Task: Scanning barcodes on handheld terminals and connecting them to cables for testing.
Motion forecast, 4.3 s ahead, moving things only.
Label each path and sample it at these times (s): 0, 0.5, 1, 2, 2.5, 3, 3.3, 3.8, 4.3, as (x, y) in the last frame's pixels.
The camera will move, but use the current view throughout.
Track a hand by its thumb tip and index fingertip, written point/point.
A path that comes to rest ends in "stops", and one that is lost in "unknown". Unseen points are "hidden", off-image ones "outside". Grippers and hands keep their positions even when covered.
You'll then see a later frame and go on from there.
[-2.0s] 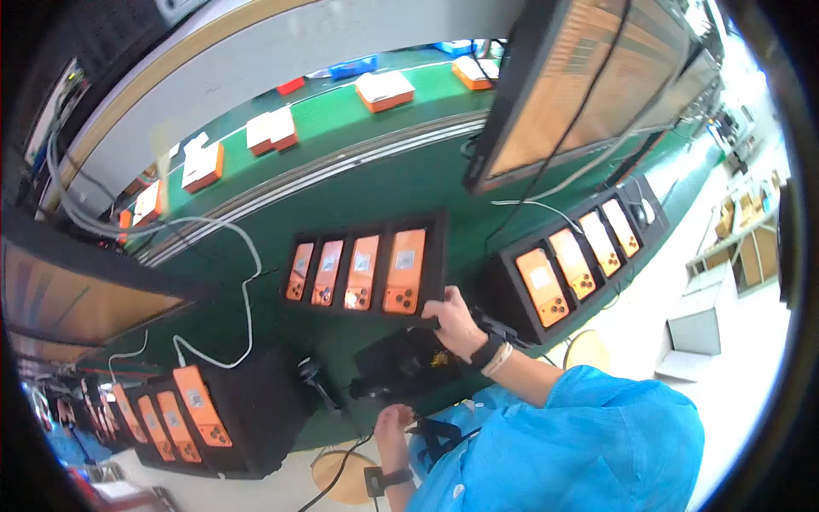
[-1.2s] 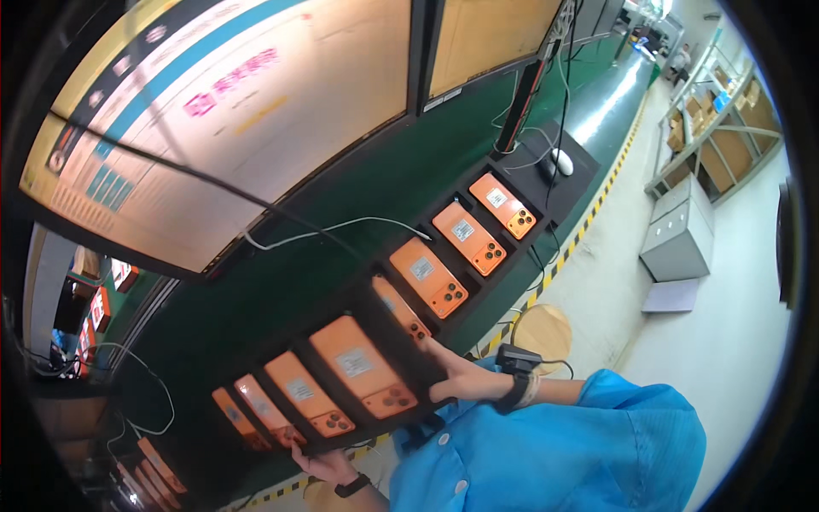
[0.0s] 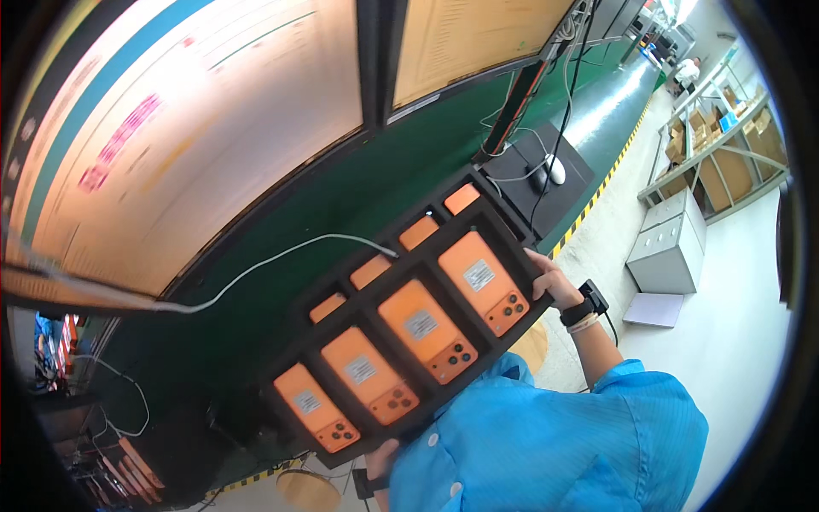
black foam phone tray: (398, 335) (408, 324) (410, 322) (428, 287) stops
orange phone: (484, 282) (491, 257) (477, 229) (506, 217) (506, 217) (506, 217) (506, 217) (503, 225) (518, 221)
orange phone: (316, 407) (343, 375) (340, 370) (348, 355) stops
white USB cable: (294, 247) (294, 247) (277, 225) (288, 241) stops
black barcode scanner: hidden hidden hidden (486, 227) (545, 221) (517, 229) (525, 212) (492, 233) hidden
left hand: (387, 437)/(383, 419) (388, 414)/(406, 400) (385, 397)/(413, 396) (473, 230)/(442, 191) (476, 233)/(438, 189) (477, 228)/(444, 187) (475, 233)/(453, 191) (475, 231)/(460, 204) (506, 231)/(496, 220)
right hand: (536, 296)/(508, 252) (465, 215)/(448, 191) (285, 236)/(290, 240) (491, 242)/(493, 233) (563, 248)/(546, 240) (541, 253)/(535, 257) (540, 232)/(537, 222) (497, 232)/(509, 217) (510, 176)/(498, 183)

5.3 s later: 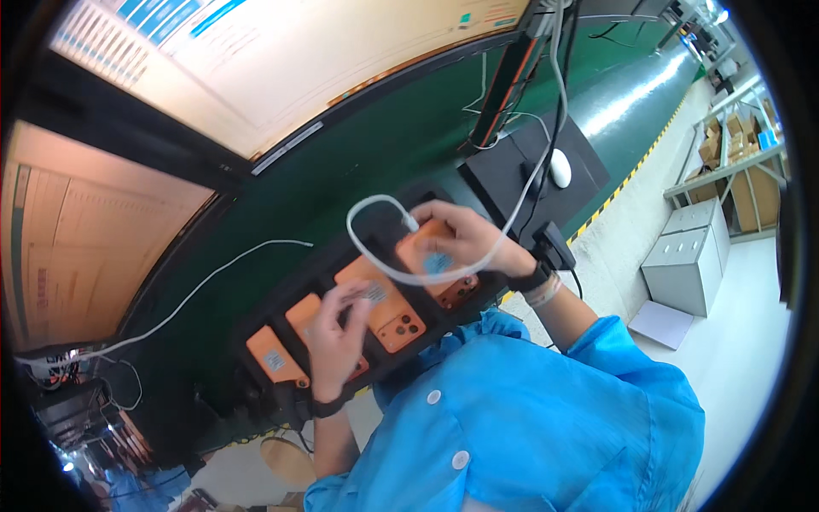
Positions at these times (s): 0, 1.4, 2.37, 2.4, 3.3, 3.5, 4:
orange phone: (436, 264) (415, 242) stops
orange phone: (276, 358) (276, 358) (276, 358) (276, 358) (276, 358) (276, 358) (282, 376)
white USB cable: (390, 273) (357, 200) stops
white USB cable: (224, 266) (222, 282) (215, 331) (215, 329) (211, 322) (212, 322) (222, 328)
black barcode scanner: hidden (274, 360) (235, 404) (234, 403) (232, 384) (256, 370) (272, 348)
left hand: (366, 304)/(361, 283) (293, 377)/(279, 367) (280, 398)/(291, 404) (279, 398)/(290, 404) (266, 381)/(269, 382) (280, 370)/(272, 364) (288, 340)/(277, 336)
right hand: (422, 244)/(412, 223) (272, 322)/(268, 307) (294, 337)/(271, 323) (295, 336)/(272, 323) (286, 348)/(279, 320) (284, 341)/(279, 314) (275, 362)/(277, 344)

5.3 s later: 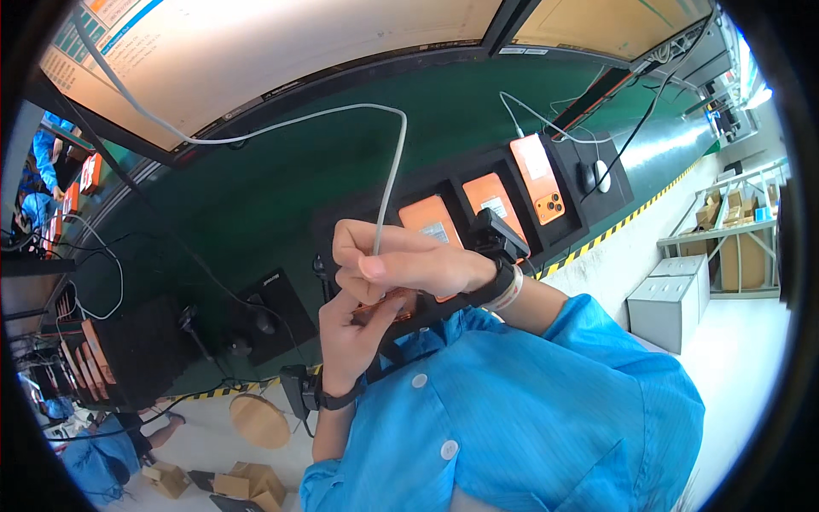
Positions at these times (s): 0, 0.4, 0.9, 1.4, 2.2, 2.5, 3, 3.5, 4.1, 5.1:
orange phone: (390, 307) (390, 308) (376, 286) (357, 242) stops
white USB cable: (365, 106) (325, 122) (329, 123) (302, 135) stops
left hand: (395, 299)/(388, 283) (398, 306)/(385, 286) (378, 271)/(369, 262) (330, 243)/(302, 228) (329, 286)/(308, 282) (319, 347)/(318, 329) (367, 421)/(374, 407) (373, 477)/(375, 463) (315, 478)/(317, 469) (95, 379)/(98, 373)
right hand: (360, 258)/(369, 272) (353, 276)/(368, 287) (373, 247)/(349, 202) (555, 187)/(559, 177) (555, 176)/(557, 161) (677, 328)/(635, 321) (696, 451)/(683, 476) unknown

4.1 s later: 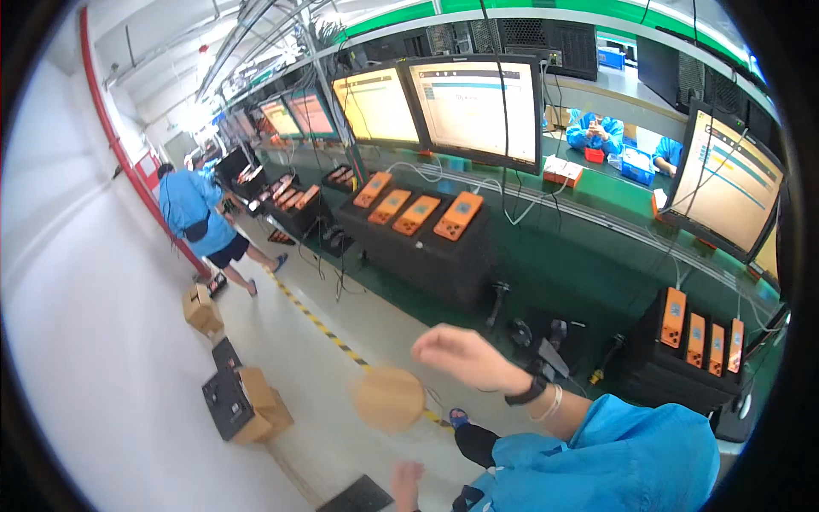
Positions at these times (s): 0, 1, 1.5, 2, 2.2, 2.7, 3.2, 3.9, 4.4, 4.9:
black barcode scanner: (498, 300) (498, 300) (498, 300) (505, 306) (490, 284) (429, 202) (493, 212) hidden hidden hidden
white USB cable: (514, 220) (519, 204) (534, 212) (559, 292) (578, 315) (479, 227) (522, 231) (559, 285) (487, 201) (456, 194)
left hand: (411, 466)/(416, 464) (400, 213)/(404, 215) (427, 219)/(439, 194) (418, 225)/(433, 199) (428, 225)/(444, 200) (427, 221)/(439, 198) (424, 206)/(430, 188) (403, 209)/(414, 220) (421, 220)/(432, 221) (403, 217)/(414, 215)
right hand: (425, 358)/(417, 351) (479, 189)/(487, 204) (490, 195)/(493, 203) (490, 318)/(504, 320) (506, 327)/(516, 335) (419, 223)/(439, 224) (489, 235)/(503, 240) (505, 304)/(508, 309) (459, 186)/(456, 190) (404, 180)/(409, 182)

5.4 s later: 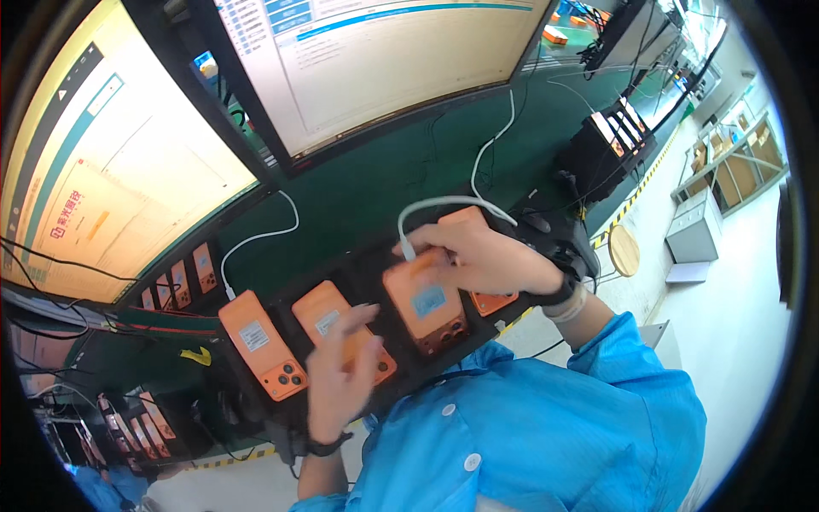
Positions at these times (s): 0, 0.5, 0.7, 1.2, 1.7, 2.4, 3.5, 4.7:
white USB cable: (471, 201) (416, 170) stops
orange phone: (426, 302) (399, 268) stops
white USB cable: (266, 236) (266, 236) (266, 235) (263, 245) (307, 228) (304, 226) (306, 246) (352, 262)
black barcode scanner: (205, 420) (205, 420) (239, 399) (231, 413) (219, 436) (326, 396) hidden hidden
orange phone: (339, 332) (339, 332) (339, 332) (339, 332) (339, 332) (339, 332) (339, 332) (355, 379)
left hand: (371, 337)/(367, 313) (224, 390)/(227, 381) (267, 392)/(268, 387) (282, 378)/(276, 374) (239, 447)/(232, 432) (314, 377)/(328, 384) (281, 370)/(276, 366) (345, 380)/(327, 365)
right hand: (429, 278)/(417, 261) (241, 289)/(259, 278) (222, 298)/(244, 296) (225, 318)/(244, 318) (337, 322)/(336, 286) (335, 295)/(321, 277) (338, 339)/(319, 308) (332, 372)/(347, 365)

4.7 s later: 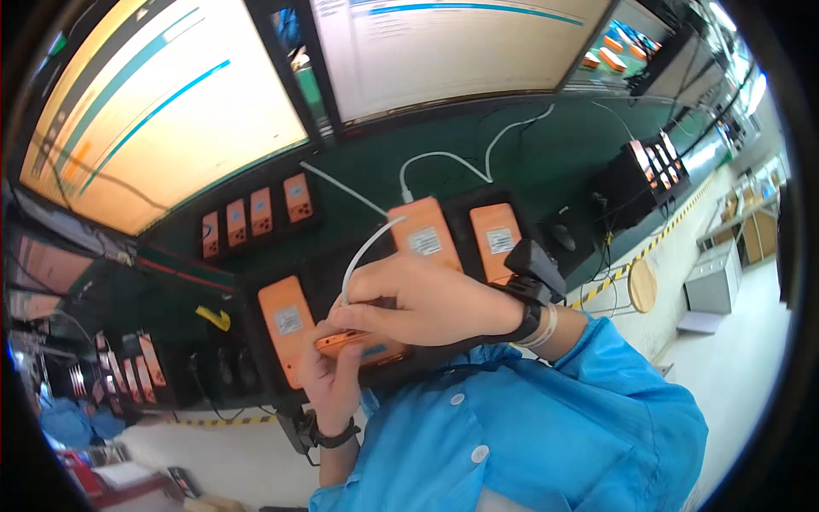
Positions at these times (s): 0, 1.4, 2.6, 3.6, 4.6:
white USB cable: (381, 230) (334, 173) (324, 182) stops
orange phone: (361, 347) (351, 278) stops
left hand: (352, 343)/(337, 325) (237, 364)/(246, 356) (287, 262)/(292, 260) (311, 230)/(305, 229) (245, 217)/(238, 211)
right hand: (343, 323)/(358, 323) (321, 252)/(316, 227) (451, 315)/(446, 304) (459, 314)/(453, 303) (401, 330)/(396, 317)

